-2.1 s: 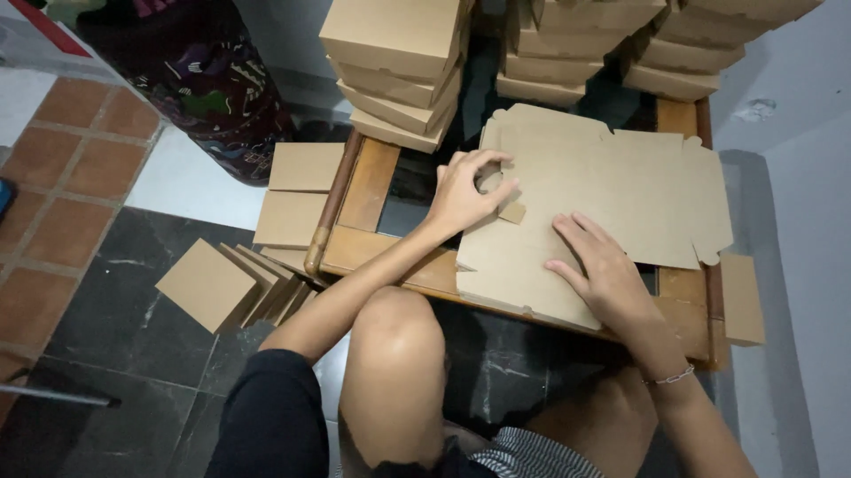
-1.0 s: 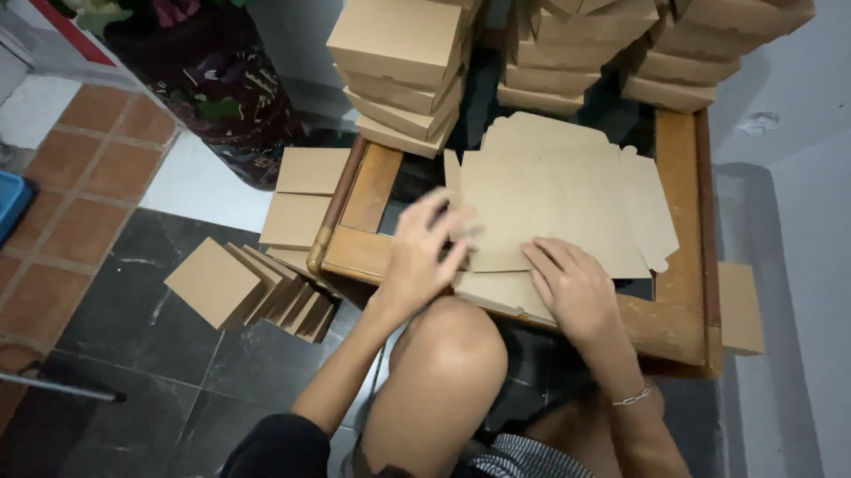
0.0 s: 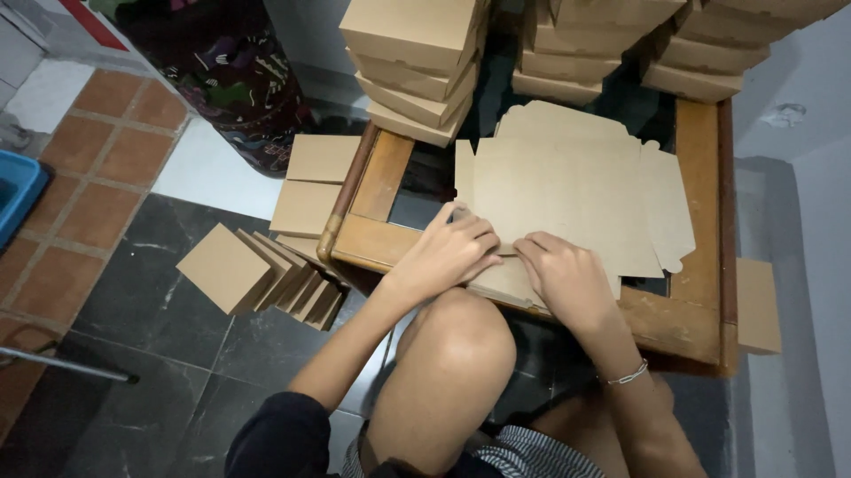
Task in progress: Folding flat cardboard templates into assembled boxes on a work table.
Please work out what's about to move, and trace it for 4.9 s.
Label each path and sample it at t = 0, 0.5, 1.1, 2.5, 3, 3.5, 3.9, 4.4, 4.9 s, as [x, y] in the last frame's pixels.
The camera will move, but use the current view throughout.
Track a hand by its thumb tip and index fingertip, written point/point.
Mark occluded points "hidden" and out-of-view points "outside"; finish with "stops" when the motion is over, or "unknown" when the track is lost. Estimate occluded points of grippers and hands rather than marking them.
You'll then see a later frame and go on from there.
left hand: [500, 260]/[490, 248] [501, 237]/[497, 236] [500, 234]/[509, 216] [478, 237]/[497, 233] [480, 238]/[492, 206] [494, 251]/[496, 220] [492, 243]/[498, 229] stops
right hand: [521, 254]/[519, 255] [518, 234]/[520, 239] [519, 240]/[531, 211] [512, 250]/[537, 200] [481, 249]/[500, 199] [486, 245]/[495, 198] [494, 247]/[525, 204] [548, 252]/[579, 216] [539, 248]/[540, 195]

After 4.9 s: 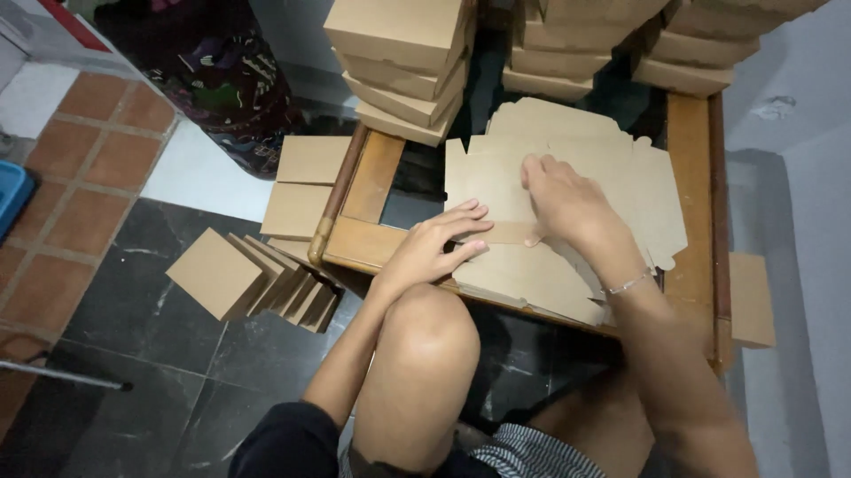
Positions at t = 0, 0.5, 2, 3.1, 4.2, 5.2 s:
flat brown cardboard box template: [561, 198] [558, 195] [531, 214] [517, 208] [514, 204] [513, 198]
left hand: [486, 246]/[492, 228] [484, 246]/[492, 225] [500, 267]/[498, 265] [499, 254]/[494, 255] [505, 269]/[503, 254] [501, 273]/[506, 232]
right hand: [533, 245]/[532, 191] [532, 249]/[523, 185] [540, 311]/[550, 244] [518, 282]/[525, 233] [524, 263]/[519, 252] [504, 252]/[515, 243]

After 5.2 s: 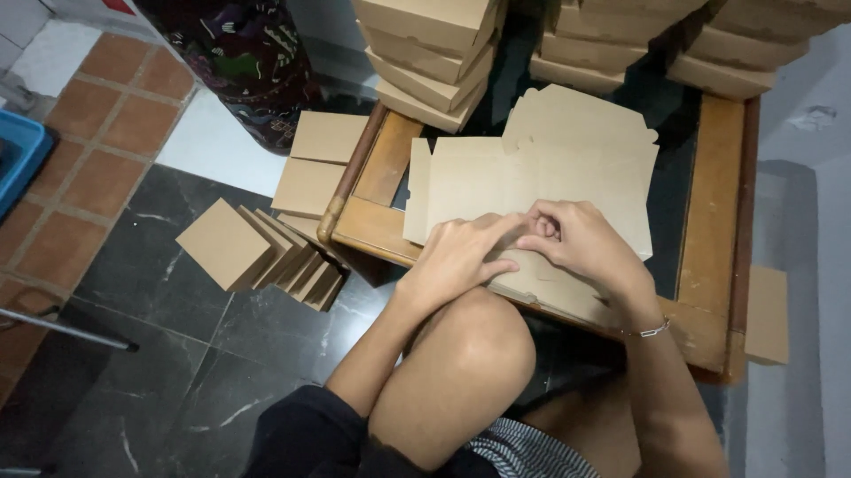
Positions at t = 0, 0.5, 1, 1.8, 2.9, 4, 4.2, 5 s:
left hand: [512, 270]/[520, 228] [513, 269]/[514, 245] stops
right hand: [517, 249]/[528, 240] [513, 250]/[541, 227] [539, 249]/[564, 226] [510, 253]/[535, 219] [509, 255]/[538, 223] [531, 250]/[559, 223] stops

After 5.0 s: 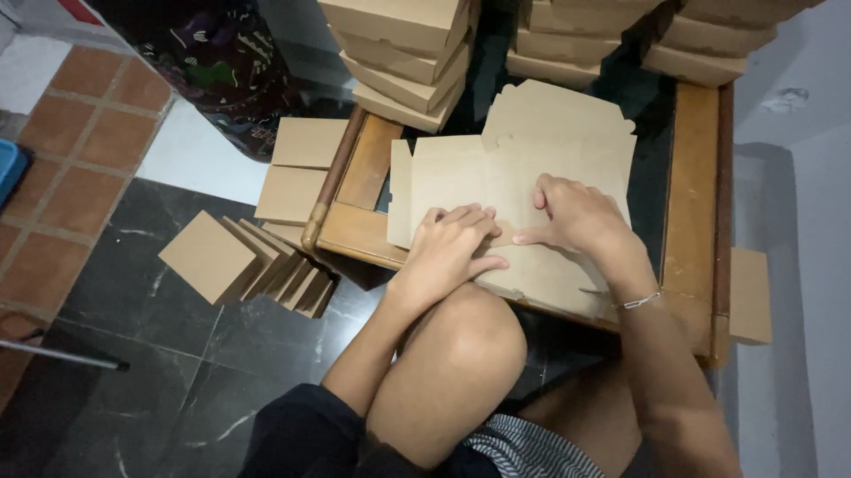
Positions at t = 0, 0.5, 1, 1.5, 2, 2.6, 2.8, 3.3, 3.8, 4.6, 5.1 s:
flat brown cardboard box template: [512, 189] [512, 191] [512, 190] [493, 201] [485, 194] stops
left hand: [502, 265]/[497, 235] [498, 268]/[495, 238] [495, 253]/[494, 234] [478, 256]/[470, 254] [510, 273]/[510, 244] [511, 256]/[501, 249] [515, 247]/[500, 246] [512, 236]/[506, 219] [509, 234]/[514, 218] [522, 225]/[505, 236] [526, 226]/[503, 233]
right hand: [516, 245]/[539, 215] [507, 252]/[530, 217] [525, 253]/[547, 223] [559, 280]/[560, 250] [540, 263]/[537, 246] [533, 253]/[533, 253] [532, 246]/[532, 253] [522, 234]/[531, 213] [516, 242]/[539, 195] [528, 244]/[544, 194] [524, 234]/[515, 192]

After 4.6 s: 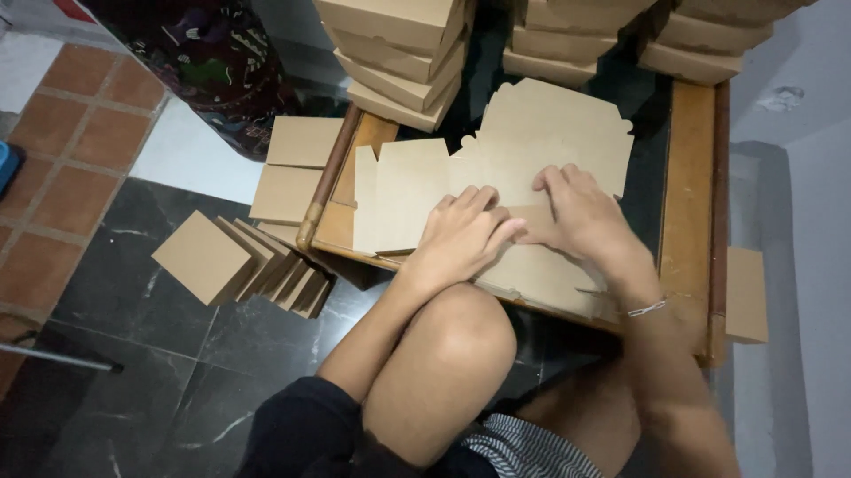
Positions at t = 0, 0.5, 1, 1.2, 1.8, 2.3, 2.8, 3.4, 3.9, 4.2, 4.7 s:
left hand: [519, 224]/[502, 235] [523, 225]/[500, 233] [514, 233]/[501, 233] [514, 235]/[503, 232] [511, 237]/[503, 229] [511, 236]/[502, 229] [515, 233]/[500, 227] [508, 242]/[500, 224] [532, 236]/[547, 203] [542, 225]/[556, 220] [564, 243]/[548, 244]
right hand: [525, 243]/[540, 193] [520, 233]/[512, 191] [508, 239]/[524, 194] [519, 241]/[542, 192] [550, 241]/[579, 204] [511, 280]/[530, 239] [486, 269]/[491, 239] [546, 270]/[545, 239] [561, 270]/[578, 233] [556, 274]/[582, 234] [569, 264]/[570, 253]

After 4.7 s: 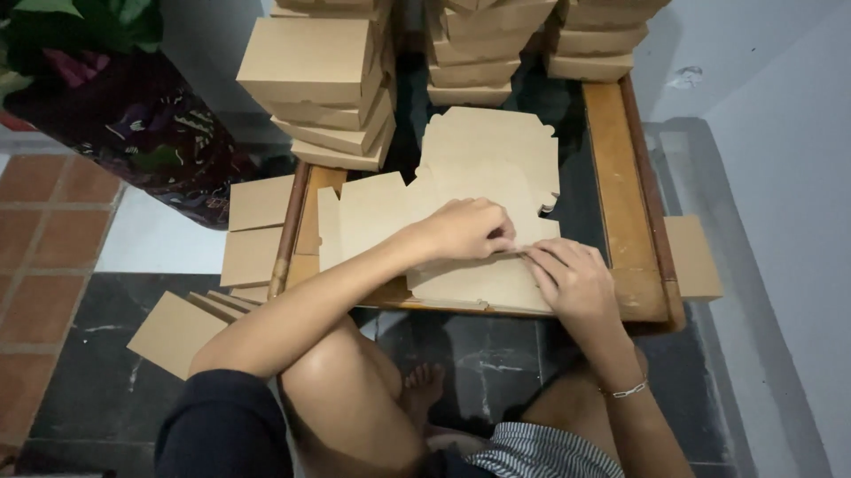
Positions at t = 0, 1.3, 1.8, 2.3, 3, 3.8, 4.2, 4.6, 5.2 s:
left hand: [516, 246]/[503, 251] [531, 249]/[522, 222] [525, 238]/[529, 193] [525, 236]/[522, 188] [524, 235]/[526, 189] [511, 226]/[527, 193] stops
right hand: [527, 264]/[526, 254] [529, 243]/[538, 219] [541, 248]/[563, 209] [538, 249]/[557, 187] [534, 249]/[562, 174] [501, 252]/[523, 161] [511, 249]/[557, 165] [533, 252]/[574, 176] [537, 250]/[552, 175]

